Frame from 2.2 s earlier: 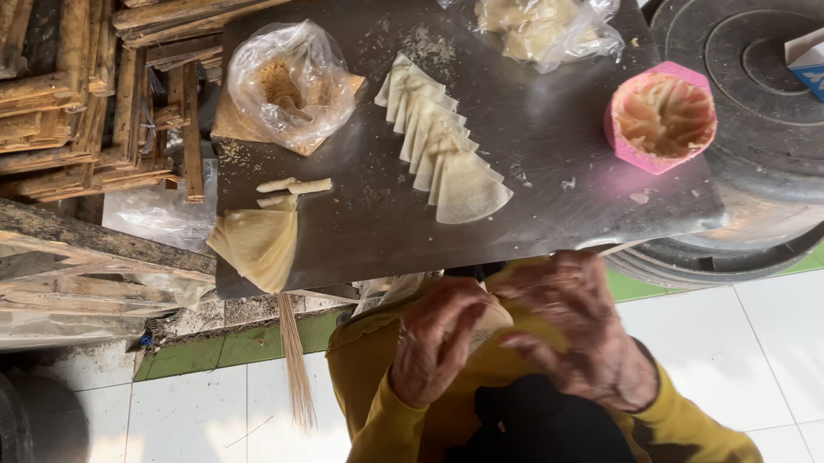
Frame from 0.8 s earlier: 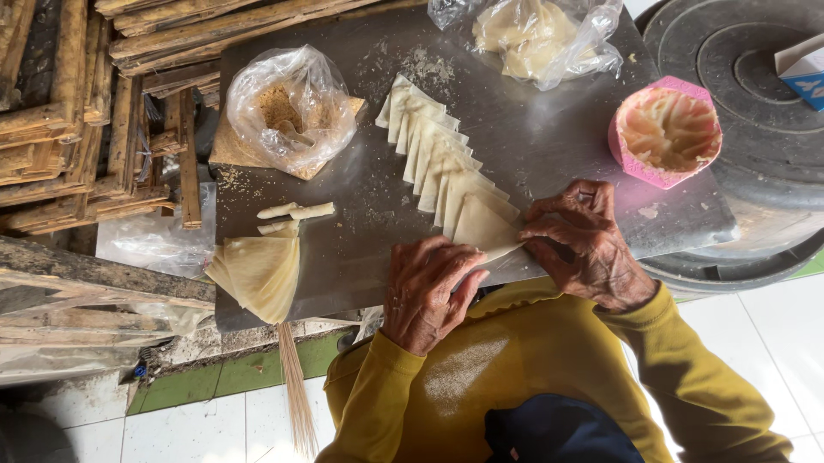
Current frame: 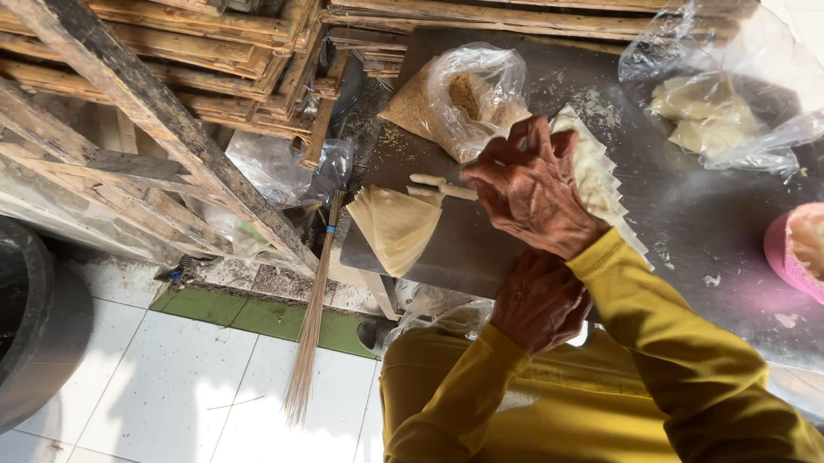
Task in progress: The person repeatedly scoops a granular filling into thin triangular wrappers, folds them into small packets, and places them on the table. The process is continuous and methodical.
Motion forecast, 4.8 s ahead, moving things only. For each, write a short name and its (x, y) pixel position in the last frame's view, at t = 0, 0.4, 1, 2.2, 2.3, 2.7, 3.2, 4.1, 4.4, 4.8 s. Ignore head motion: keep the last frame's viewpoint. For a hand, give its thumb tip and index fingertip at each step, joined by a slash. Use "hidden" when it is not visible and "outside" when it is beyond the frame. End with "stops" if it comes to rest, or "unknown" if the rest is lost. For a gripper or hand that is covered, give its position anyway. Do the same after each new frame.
white plastic spoon: hidden hidden hidden (533, 100) (572, 123) (671, 269) (660, 290) (574, 106) hidden hidden
left hand: (591, 288)/(588, 274) (592, 285)/(590, 273) (593, 287)/(586, 278) (601, 281)/(606, 265) (602, 282)/(605, 267) (606, 309)/(612, 275) (592, 307)/(601, 293) (581, 298)/(589, 280) (587, 298)/(593, 282) (600, 297)/(609, 288)
right hand: (482, 187)/(471, 179) (501, 124)/(517, 135) (477, 130)/(481, 126) (589, 92)/(572, 96) (655, 132)/(633, 136) (750, 281)/(731, 277) (727, 299)/(719, 290) (633, 123)/(617, 112) (594, 162)/(588, 159) (686, 318)/(705, 305)

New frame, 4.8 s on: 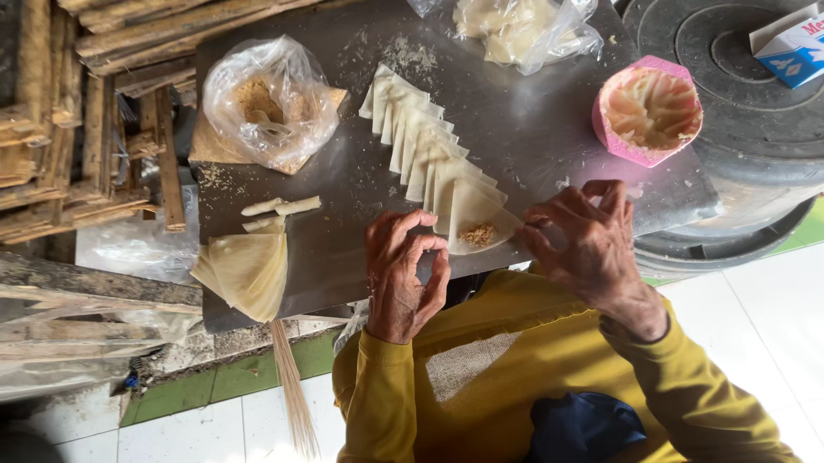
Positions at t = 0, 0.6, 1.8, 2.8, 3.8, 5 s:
thin triangular wrapper: (479, 224) (464, 211) (457, 212) (455, 213) (454, 212) (455, 205)
left hand: (438, 254)/(437, 245) (453, 243)/(454, 234) (451, 232)/(452, 221) (446, 225)/(448, 218) (448, 224)/(445, 213) (448, 214)/(444, 202)
right hand: (520, 236)/(529, 217) (495, 245)/(487, 228) (476, 232)/(466, 217) (466, 228)/(465, 213) (464, 231)/(465, 206) (464, 224)/(463, 199)

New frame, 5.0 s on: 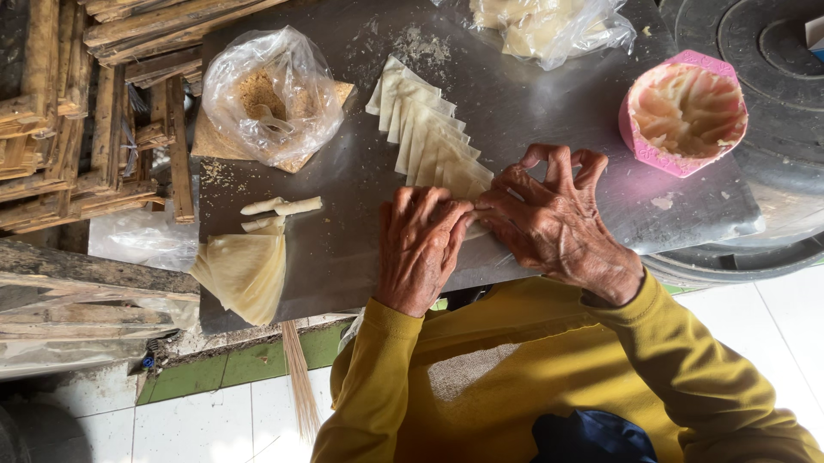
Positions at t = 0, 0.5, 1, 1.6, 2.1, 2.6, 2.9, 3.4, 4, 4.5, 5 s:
white plastic spoon: hidden hidden hidden hidden hidden hidden hidden hidden (276, 103) (274, 95) (311, 71)
thin triangular wrapper: (474, 208) (473, 202) (464, 192) (452, 180) (384, 148) (294, 180) stops
thin triangular wrapper: hidden hidden (455, 216) (455, 216) (455, 216) (455, 216) (457, 204) hidden hidden hidden (480, 195)
left hand: (467, 219)/(463, 206) (462, 217)/(459, 203) (460, 224)/(444, 163) (455, 224)/(409, 150) (456, 224)/(442, 210) (442, 230)/(439, 204) (446, 234)/(443, 215) (435, 224)/(429, 215) (436, 231)/(420, 211) (441, 228)/(420, 207) (446, 225)/(433, 202)
right hand: (483, 231)/(483, 204) (486, 214)/(477, 191) (472, 212)/(468, 179) (475, 202)/(467, 178) (403, 151)/(373, 141) (475, 192)/(467, 178) (500, 235)/(491, 220) (321, 121)/(305, 102) (304, 81)/(307, 92) (300, 71)/(287, 68) (367, 49)/(361, 56)

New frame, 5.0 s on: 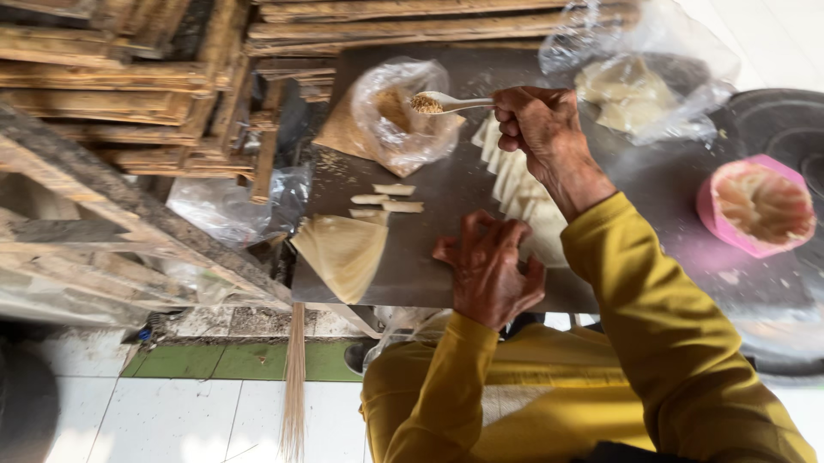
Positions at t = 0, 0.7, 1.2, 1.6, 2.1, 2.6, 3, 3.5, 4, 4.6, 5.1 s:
white plastic spoon: (448, 104) (575, 234) (582, 239) (583, 241) (584, 179) hidden hidden hidden hidden hidden hidden
thin triangular wrapper: (548, 240) (548, 240) (548, 240) (548, 240) (548, 240) (548, 240) (558, 243) (544, 240) (540, 225) (545, 228) (534, 224)
left hand: (530, 260)/(524, 237) (524, 269)/(531, 251) (520, 263)/(517, 252) (521, 261)/(520, 256) (523, 254)/(523, 249) (524, 257)/(515, 244) (530, 261)/(529, 245) (527, 262)/(528, 255) (550, 265)/(557, 250) (555, 255)/(553, 227) (545, 244)/(549, 237)
right hand: (503, 99)/(495, 103) (637, 237)/(624, 231) (637, 240)/(630, 234) (637, 247)/(634, 238) (653, 195)/(632, 193) (463, 136)/(458, 122) (598, 264)/(611, 248) (588, 256)/(593, 244) (569, 268)/(574, 239) (569, 264)/(567, 243) (561, 246)/(563, 238)

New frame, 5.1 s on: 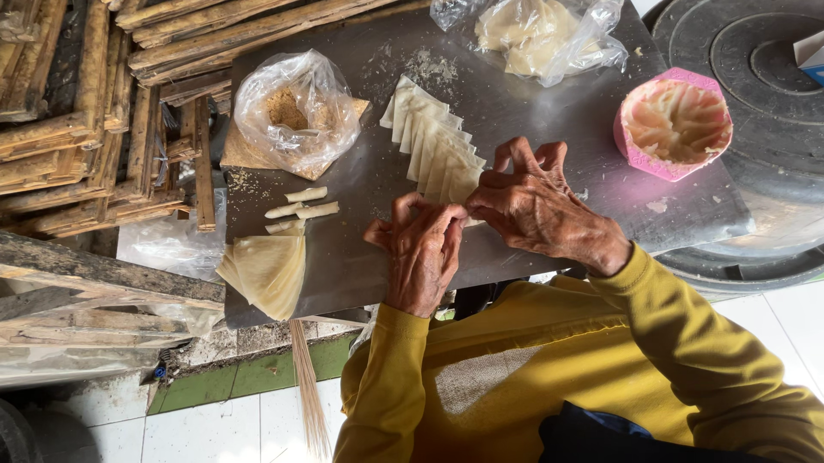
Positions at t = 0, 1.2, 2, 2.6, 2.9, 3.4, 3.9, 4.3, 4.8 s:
thin triangular wrapper: (462, 199) (465, 202) (462, 198) (457, 191) (458, 190) (460, 182) (450, 174) (449, 169) (467, 100)
left hand: (463, 222)/(463, 214) (464, 224)/(463, 216) (464, 217)/(462, 208) (460, 211)/(458, 201) (455, 207)/(455, 197) (441, 227)/(451, 188) (441, 218)/(429, 158) (440, 213)/(404, 151) (446, 219)/(430, 164)
right hand: (476, 221)/(476, 212) (478, 216)/(478, 208) (475, 213)/(465, 204) (466, 210)/(463, 194) (480, 194)/(461, 182) (482, 198)/(457, 174) (465, 194)/(449, 166) (461, 183)/(457, 160) (461, 119)/(463, 97)

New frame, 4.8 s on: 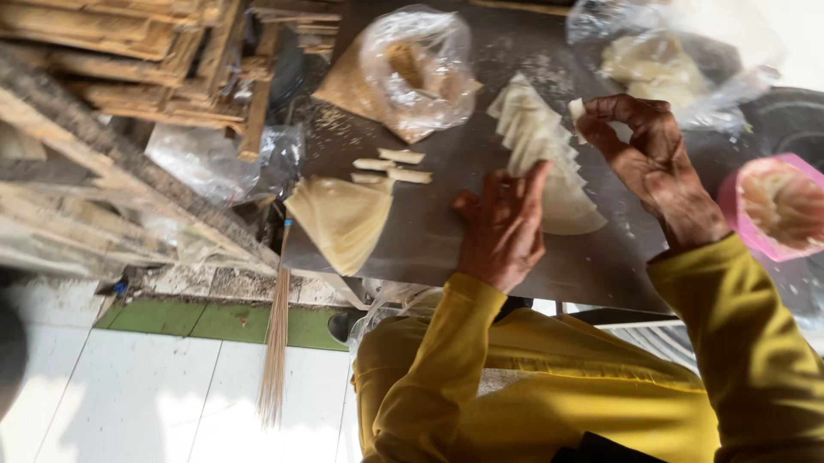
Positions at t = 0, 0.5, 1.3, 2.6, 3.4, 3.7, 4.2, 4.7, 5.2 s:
white plastic spoon: hidden hidden hidden (439, 57) (586, 198) (589, 199) (594, 201) (571, 140) hidden
thin triangular wrapper: (578, 113) (405, 141) (398, 158) stops
left hand: (529, 222)/(542, 162) (545, 230)/(537, 198) (523, 237)/(533, 197) (534, 238)/(533, 194) (525, 231)/(525, 209) (525, 229)/(528, 210) (520, 225)/(525, 216) (530, 222)/(530, 211) (540, 217)/(541, 208)
right hand: (582, 128)/(586, 108) (406, 154)/(408, 142) (531, 192)/(529, 175) (489, 58)/(478, 51) (640, 207)/(632, 197) (641, 208)/(638, 199) (647, 214)/(642, 204) (635, 161)/(621, 153) (509, 127)/(489, 87)

